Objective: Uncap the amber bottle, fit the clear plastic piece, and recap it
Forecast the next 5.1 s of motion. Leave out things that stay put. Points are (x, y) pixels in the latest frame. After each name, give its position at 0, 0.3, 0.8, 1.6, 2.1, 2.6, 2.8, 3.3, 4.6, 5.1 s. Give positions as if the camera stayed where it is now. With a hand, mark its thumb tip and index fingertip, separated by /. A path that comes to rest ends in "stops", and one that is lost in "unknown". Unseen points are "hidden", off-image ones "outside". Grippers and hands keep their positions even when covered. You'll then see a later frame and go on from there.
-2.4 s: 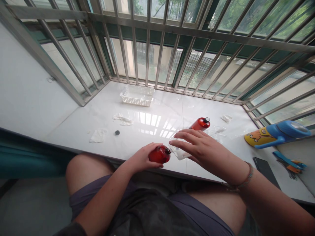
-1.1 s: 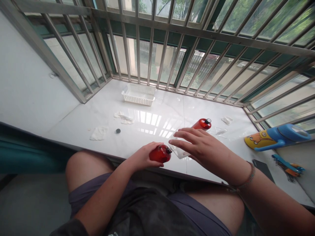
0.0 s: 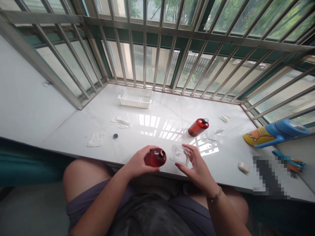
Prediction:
amber bottle: (155, 157) (156, 148) (154, 133) (155, 134) (155, 134) (155, 134) (155, 134) (154, 133) (156, 134) (211, 128)
clear square glass bottle: (180, 155) (199, 153) (201, 148) (199, 153) stops
small black cap: (115, 136) (115, 136) (115, 136) (115, 135) (163, 161) (169, 151) (164, 132) (157, 129) (158, 129) (229, 120)
left hand: (160, 171)/(159, 149) (160, 158)/(155, 140) (158, 140)/(151, 127) (115, 136)/(114, 134) (164, 163)/(162, 163) (158, 148)/(156, 148) (155, 141)/(146, 127) (158, 138)/(156, 126) (160, 137)/(153, 123) (134, 129)/(137, 124)
right hand: (178, 162)/(183, 146) (194, 156)/(204, 148) (198, 153)/(209, 144) (204, 164)/(224, 151) (174, 177)/(175, 168) (169, 155)/(168, 150) (163, 136)/(161, 131) (156, 135)/(154, 126) (159, 133)/(161, 130) (224, 125)/(246, 124)

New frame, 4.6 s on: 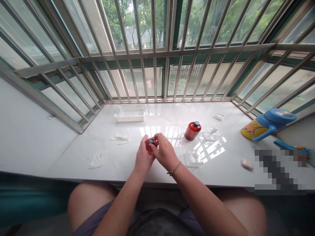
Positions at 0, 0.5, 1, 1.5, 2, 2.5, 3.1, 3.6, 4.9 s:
amber bottle: (150, 146) (193, 132) (217, 148) (208, 147) (207, 147) (209, 146) (209, 146) (209, 146) (212, 145)
clear square glass bottle: (193, 158) (193, 158) (193, 158) (193, 158) (193, 158) (193, 155) (194, 157) (194, 157) (193, 150)
small black cap: (151, 141) (206, 124) (226, 140) (217, 140) stops
clear plastic pump piece: (122, 138) (123, 137) (125, 135) (127, 134) (191, 141) (227, 148) (205, 160) (202, 154) hidden
left hand: (156, 148)/(147, 136) (131, 144)/(134, 139) (120, 139)/(125, 136) (128, 135)/(128, 132) (192, 148)/(190, 142) (199, 161)/(196, 148) (199, 167)/(192, 148) (198, 167)/(192, 149) (200, 157)/(187, 137)
right hand: (153, 144)/(153, 141) (204, 128)/(222, 124) (222, 141)/(237, 139) (215, 142)/(227, 141) (213, 143)/(225, 140) (220, 148)/(227, 146) (206, 164)/(212, 159) (201, 165)/(208, 156) (209, 146)/(211, 136)

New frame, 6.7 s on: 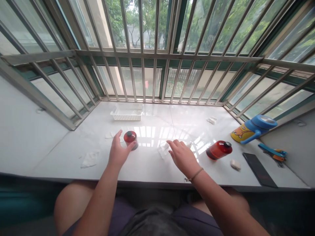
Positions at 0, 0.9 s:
left hand: (134, 141)/(122, 130) (142, 157)/(146, 155)
right hand: (173, 151)/(169, 145) (190, 141)/(190, 129)

